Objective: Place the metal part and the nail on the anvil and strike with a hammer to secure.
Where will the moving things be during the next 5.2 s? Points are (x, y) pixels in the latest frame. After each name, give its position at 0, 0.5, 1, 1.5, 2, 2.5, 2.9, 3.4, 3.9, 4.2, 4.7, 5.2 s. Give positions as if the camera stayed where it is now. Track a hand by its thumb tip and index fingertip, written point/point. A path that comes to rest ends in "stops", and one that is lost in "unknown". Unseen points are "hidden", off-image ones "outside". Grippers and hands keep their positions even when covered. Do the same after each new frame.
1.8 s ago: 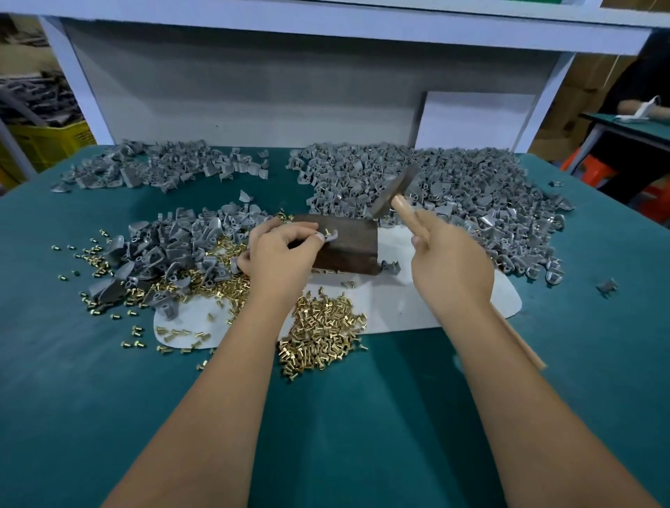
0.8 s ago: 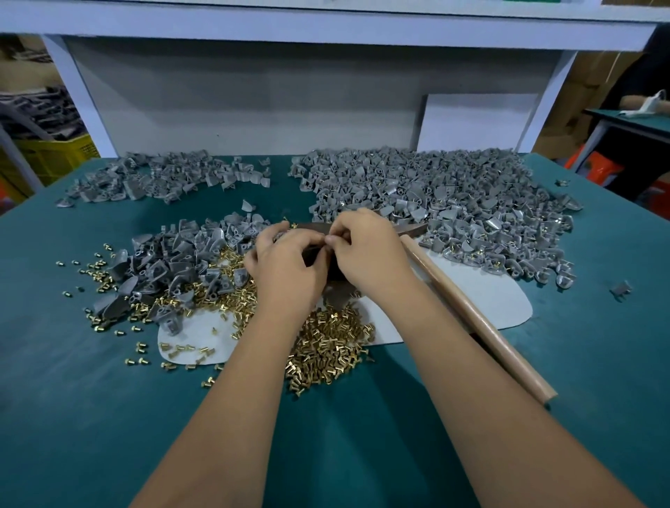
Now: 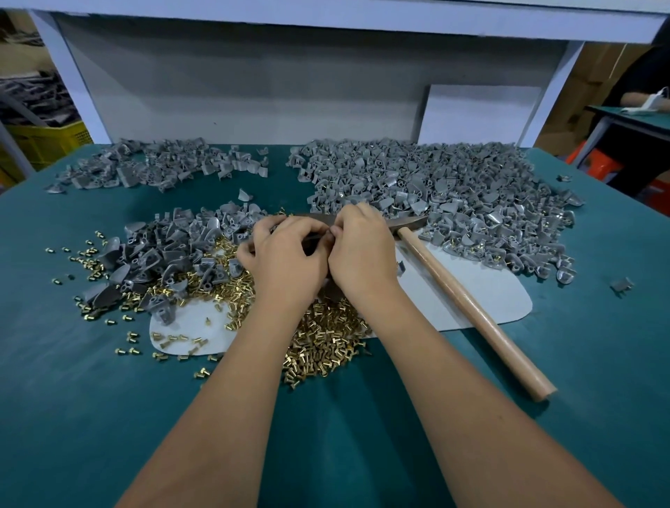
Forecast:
hammer with wooden handle: (462, 296) (462, 296) (462, 287) (456, 255) (442, 270) (453, 258) (458, 234) (468, 291) (474, 300) stops
small gray metal part with brass nail: (332, 231) (332, 235) (337, 237) (338, 235) (338, 236) (338, 235) (337, 235) (338, 226) (333, 210) (341, 220) (338, 224) (341, 228)
left hand: (325, 227)/(327, 231) (325, 230)/(331, 233) (329, 232)/(331, 239) (328, 229)/(329, 234) (325, 229)/(323, 229) (326, 231)/(325, 229) (326, 230)/(329, 238) (326, 225)/(333, 227) (315, 230)/(335, 211) (327, 221)/(334, 205) (328, 223)/(336, 207) (345, 238)/(344, 214)
right hand: (339, 225)/(337, 225) (341, 222)/(337, 230) (426, 260)/(436, 256) (403, 224)/(377, 171) (391, 240)/(349, 173) (408, 248)/(368, 172) (439, 216)/(431, 157) (426, 243)/(428, 234) (327, 217)/(331, 204) (348, 222)/(342, 217) (341, 225)/(341, 219) (343, 226)/(340, 231)

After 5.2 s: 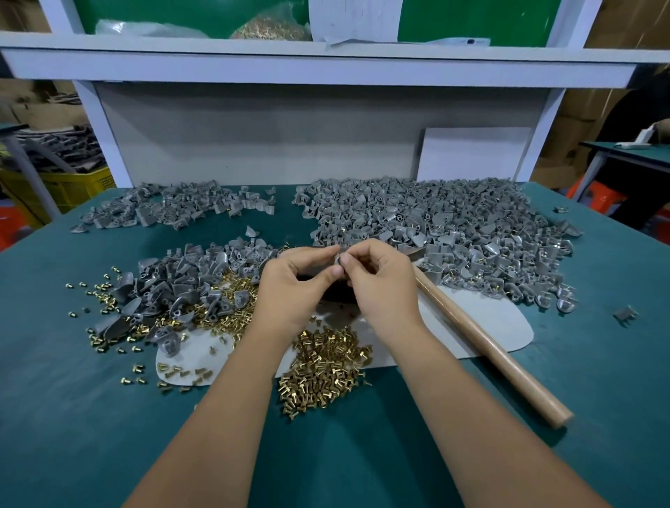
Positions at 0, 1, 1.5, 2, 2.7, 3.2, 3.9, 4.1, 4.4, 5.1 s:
small gray metal part with brass nail: (340, 260) (336, 252) (345, 253) (245, 235) (262, 239) (307, 261) (327, 272) stops
left hand: (344, 269)/(342, 246) (346, 265)/(343, 243) (351, 264)/(352, 245) (237, 231)/(246, 228) (250, 234)/(267, 236) (296, 246)/(304, 255) (324, 277)/(335, 255) (326, 277)/(333, 255) (325, 282)/(334, 254) (331, 281)/(327, 255)
right hand: (342, 258)/(339, 263) (343, 250)/(333, 247) (362, 244)/(353, 257) (280, 305)/(273, 294) (279, 296)/(280, 301) (371, 250)/(368, 259) (341, 271)/(334, 255) (342, 271)/(329, 249) (342, 277)/(326, 237) (342, 272)/(316, 226)

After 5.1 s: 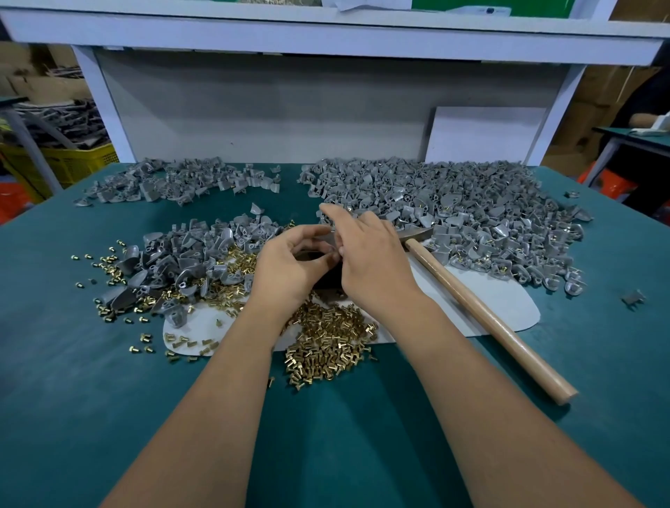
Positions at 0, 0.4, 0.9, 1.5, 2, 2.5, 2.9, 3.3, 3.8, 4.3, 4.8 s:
left hand: (337, 257)/(334, 231) (336, 257)/(336, 230) (334, 254)/(336, 230) (335, 252)/(334, 228) (336, 253)/(338, 230) (336, 253)/(338, 241) (337, 252)/(338, 241) (336, 251)/(337, 242) (332, 243)/(334, 237) (334, 248)/(335, 239) (334, 249)/(336, 239)
right hand: (349, 249)/(324, 200) (345, 248)/(326, 200) (343, 251)/(331, 212) (341, 246)/(339, 251) (341, 246)/(341, 253) (341, 240)/(337, 244) (341, 245)/(339, 249) (341, 246)/(337, 248) (350, 237)/(339, 238) (340, 243)/(335, 245) (340, 241)/(339, 247)

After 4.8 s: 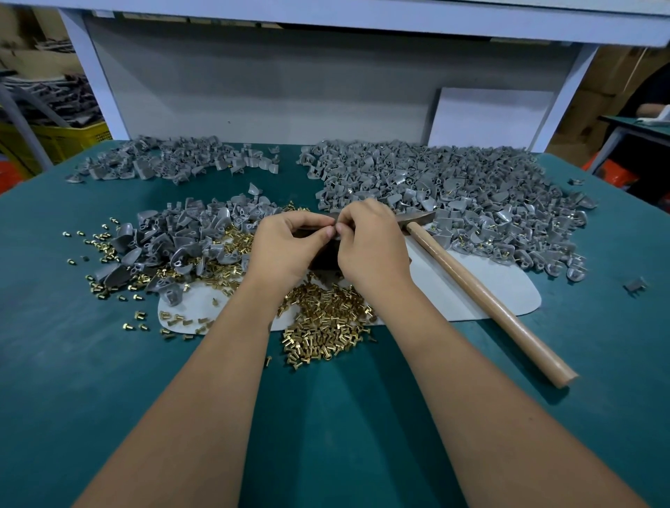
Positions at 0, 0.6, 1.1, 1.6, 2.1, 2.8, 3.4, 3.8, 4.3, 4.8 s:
hammer with wooden handle: (478, 290) (478, 290) (475, 287) (487, 241) (463, 221) (448, 244) (455, 226) (444, 251) (451, 247) (452, 245)
left hand: (334, 231)/(337, 220) (333, 228)/(334, 219) (331, 224)/(332, 210) (328, 224)/(329, 223) stops
right hand: (340, 223)/(340, 228) (345, 221)/(340, 227) (433, 257)/(453, 259) (437, 215)/(450, 207) (398, 202)/(369, 149) (390, 227)/(344, 167) (412, 225)/(378, 142) (390, 239)/(349, 169) (396, 231)/(373, 150) (402, 233)/(371, 157)

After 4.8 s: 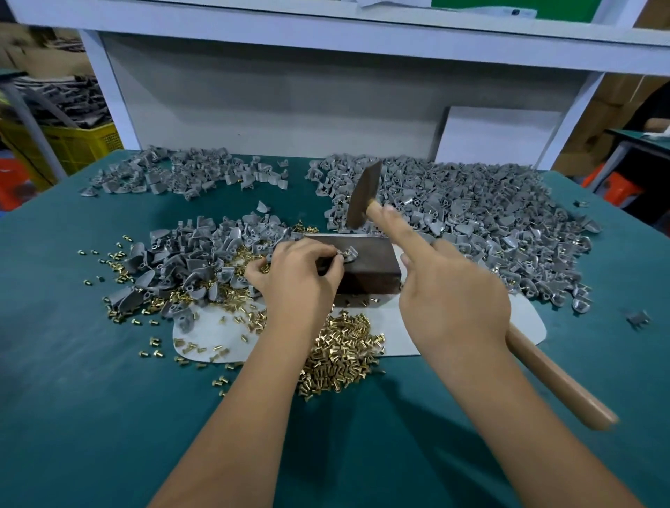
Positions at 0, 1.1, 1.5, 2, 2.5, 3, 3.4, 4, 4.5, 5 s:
hammer with wooden handle: (463, 290) (482, 313) (482, 314) (481, 316) (479, 322) (478, 326) (478, 326) (481, 319) (487, 289) (476, 306)
left hand: (334, 251)/(335, 250) (339, 238)/(349, 243) (345, 240)/(353, 245) (347, 242)/(355, 244) (349, 256)/(353, 256) (345, 256)/(346, 256) stops
right hand: (413, 268)/(386, 197) (444, 274)/(444, 270) (432, 271)/(441, 268) (428, 271)/(440, 266) (409, 248)/(414, 244) (354, 242)/(358, 249) (358, 248)/(358, 254) (424, 243)/(436, 241) (439, 245)/(450, 231) (390, 250)/(367, 212)

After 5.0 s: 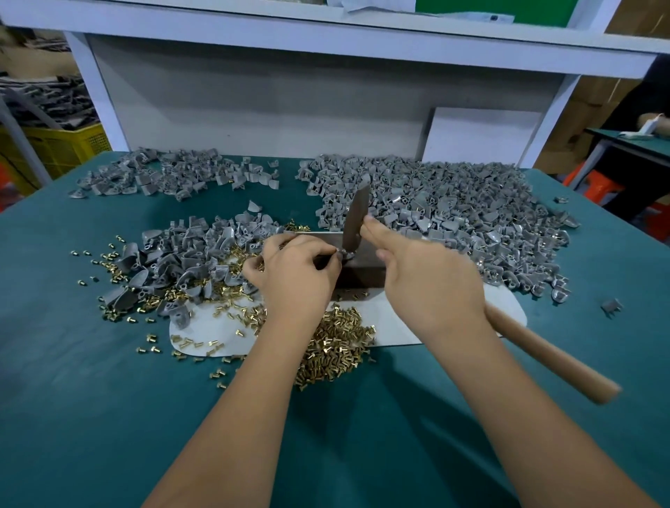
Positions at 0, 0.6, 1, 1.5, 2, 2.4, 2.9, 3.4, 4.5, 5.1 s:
hammer with wooden handle: (459, 295) (459, 254) (458, 262) (465, 287) (470, 316) stops
small gray metal part with brass nail: (347, 255) (346, 252) (347, 251) (347, 251) (349, 247) (349, 246) (351, 236) (347, 240) (349, 253) (350, 257)
left hand: (336, 247)/(337, 250) (336, 246)/(334, 252) (337, 247)/(336, 253) (333, 247)/(337, 253) (339, 242)/(344, 248) (338, 243)/(345, 246) (339, 241)/(356, 241) (343, 252)/(355, 225) (345, 253)/(351, 242) (341, 252)/(344, 251)
right hand: (379, 245)/(356, 209) (390, 210)/(374, 150) (392, 214)/(377, 164) (420, 230)/(409, 202) (415, 259)/(424, 258) (395, 230)/(388, 219) (350, 245)/(350, 234) (353, 246)/(357, 239) (352, 264)/(344, 260) (362, 245)/(354, 233)

